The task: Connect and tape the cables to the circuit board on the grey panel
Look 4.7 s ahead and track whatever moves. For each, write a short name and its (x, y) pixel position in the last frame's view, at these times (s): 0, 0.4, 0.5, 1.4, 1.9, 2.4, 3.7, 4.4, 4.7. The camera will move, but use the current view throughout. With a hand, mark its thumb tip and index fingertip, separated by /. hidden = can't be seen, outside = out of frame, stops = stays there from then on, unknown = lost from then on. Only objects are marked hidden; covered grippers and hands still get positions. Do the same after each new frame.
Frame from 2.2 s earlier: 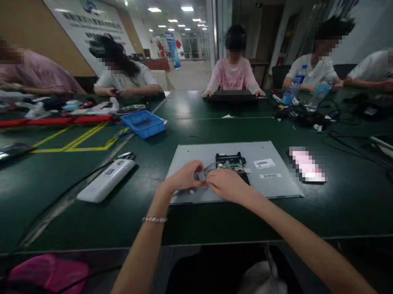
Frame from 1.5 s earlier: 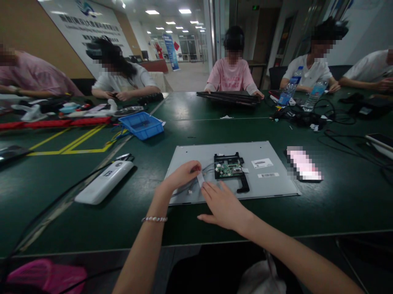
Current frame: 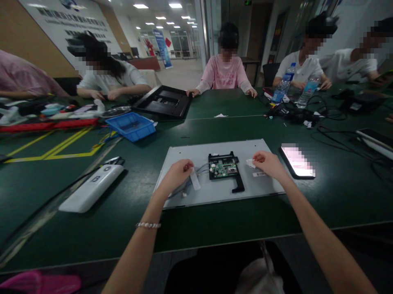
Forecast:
long white tape strip: (195, 180) (193, 178) (193, 176) (193, 175) (185, 170) hidden (186, 167) stops
left hand: (192, 169)/(194, 168) (186, 163)/(187, 163) (188, 164)/(189, 163) (188, 168)/(190, 168) (183, 160)/(185, 160) (194, 160)/(195, 151) (226, 176)/(214, 153) stops
right hand: (254, 162)/(253, 161) (256, 155)/(254, 150) (241, 153)/(238, 149) (245, 147)/(242, 148) (258, 153)/(253, 151) (254, 155)/(252, 151) (220, 154)/(220, 157) (219, 156)/(218, 157) (237, 147)/(234, 145)

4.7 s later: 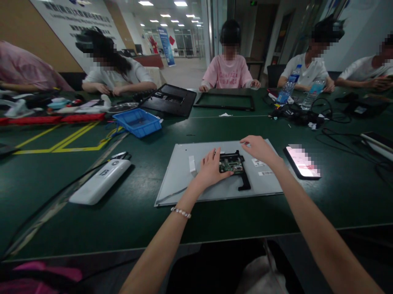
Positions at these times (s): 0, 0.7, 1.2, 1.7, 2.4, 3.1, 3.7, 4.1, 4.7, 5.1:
long white tape strip: (192, 163) (192, 163) (192, 163) (192, 163) (192, 163) (190, 162) (199, 170) (200, 176) (204, 179) (203, 179)
short white tape piece: hidden (269, 159) (249, 164) (244, 163) (245, 166) stops
left hand: (232, 172)/(220, 148) (235, 176)/(236, 157) (239, 176)/(242, 159) (241, 175)/(246, 168) (240, 174)/(246, 167) (190, 162)/(193, 155) (195, 158)/(196, 161) (196, 169)/(197, 163) (201, 179)/(203, 178) (205, 183)/(203, 172)
right hand: (243, 145)/(240, 143) (265, 163)/(263, 161) (252, 164)/(247, 162) (247, 166)/(244, 161) (250, 164)/(247, 164) (252, 164)/(247, 165) (258, 157)/(254, 155) (266, 151)/(264, 141) (255, 163)/(249, 162) (253, 165)/(247, 164)

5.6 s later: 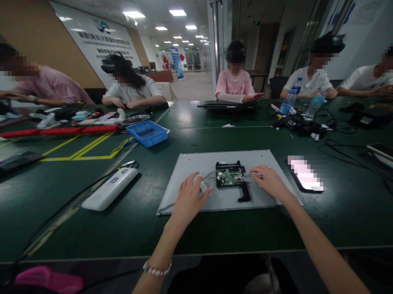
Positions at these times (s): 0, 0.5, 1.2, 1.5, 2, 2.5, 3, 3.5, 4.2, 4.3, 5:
long white tape strip: (204, 187) (206, 192) (196, 171) (194, 176) (194, 175) (193, 176) (195, 177) (193, 176) (196, 175) (196, 175) (192, 175)
short white tape piece: (247, 179) (248, 179) (264, 173) hidden hidden hidden hidden hidden hidden hidden hidden
left hand: (209, 189)/(205, 182) (210, 196)/(209, 188) (194, 179)/(199, 179) (195, 186)/(199, 187) (197, 185)/(200, 185) (197, 186)/(200, 187) (199, 187)/(200, 178) (197, 185)/(197, 174) (202, 174)/(201, 162) (209, 167)/(209, 158) (224, 185)/(222, 158)
right hand: (255, 175)/(250, 174) (251, 184)/(247, 176) (267, 174)/(260, 173) (266, 172)/(258, 170) (229, 166)/(226, 162) (245, 157)/(242, 158) (257, 164)/(252, 161) (257, 166)/(252, 164) (253, 165)/(251, 163) (252, 164)/(250, 163) (252, 164)/(249, 159)

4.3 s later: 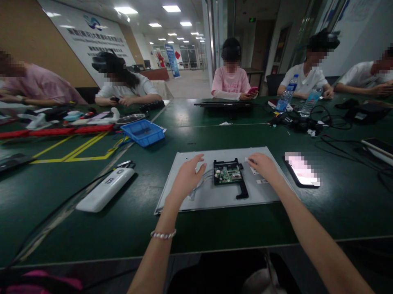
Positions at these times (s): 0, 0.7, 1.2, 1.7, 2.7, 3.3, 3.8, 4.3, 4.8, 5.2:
short white tape piece: hidden hidden hidden hidden hidden hidden (265, 166) (246, 172) (245, 175) (244, 175)
left hand: (206, 166)/(206, 156) (222, 183)/(219, 156) (221, 183)/(219, 157) (222, 183)/(218, 159) (222, 184)/(219, 160) (224, 182)/(220, 157) (233, 182)/(237, 168) (238, 184)/(241, 172) (239, 183)/(245, 176) (239, 183)/(244, 178)
right hand: (250, 162)/(248, 161) (250, 162)/(246, 157) (247, 159)/(243, 159) (224, 161)/(221, 162) (225, 163)/(219, 162) (240, 157)/(233, 157) (263, 172)/(259, 171) (252, 172)/(248, 168) (246, 174)/(246, 172) (247, 176)/(245, 175)

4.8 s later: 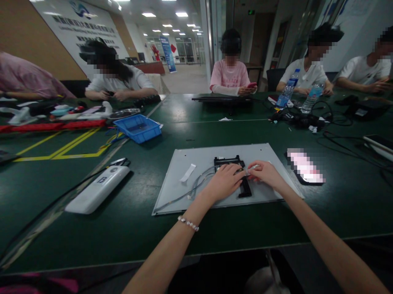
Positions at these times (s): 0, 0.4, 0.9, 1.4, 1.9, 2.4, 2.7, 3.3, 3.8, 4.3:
long white tape strip: (188, 173) (188, 173) (188, 173) (192, 168) (190, 171) (200, 184) (203, 187) (201, 189) (197, 177) (193, 170)
short white tape piece: (246, 172) (245, 172) (247, 172) (247, 172) (248, 172) (249, 172) (248, 172) (248, 173) (269, 164) hidden
left hand: (242, 180)/(247, 173) (242, 181)/(246, 176) (239, 176)/(245, 166) (192, 172)/(200, 163) (188, 161)/(188, 160) (197, 174)/(195, 163) (200, 186)/(200, 184) (207, 193)/(202, 180) (203, 192)/(207, 190) (194, 180)/(197, 179)
right hand: (248, 172)/(248, 169) (249, 173)/(246, 173) (251, 169)/(248, 169) (251, 170)/(247, 170) (253, 168)/(249, 169) (253, 169)/(249, 169) (254, 169)/(250, 169) (251, 178)/(245, 172) (266, 163)/(261, 162) (266, 159)/(258, 158)

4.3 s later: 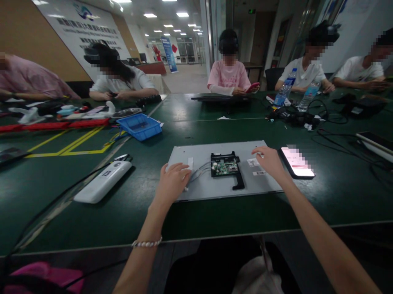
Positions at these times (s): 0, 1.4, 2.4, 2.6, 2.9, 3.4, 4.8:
left hand: (190, 173)/(194, 173) (194, 155)/(200, 152) (220, 174)/(217, 147) stops
right hand: (259, 154)/(252, 154) (255, 153)/(249, 151) (251, 152)/(248, 153) (249, 154)/(247, 155) (248, 156)/(245, 153) (250, 152)/(248, 154) (222, 151)/(220, 152)

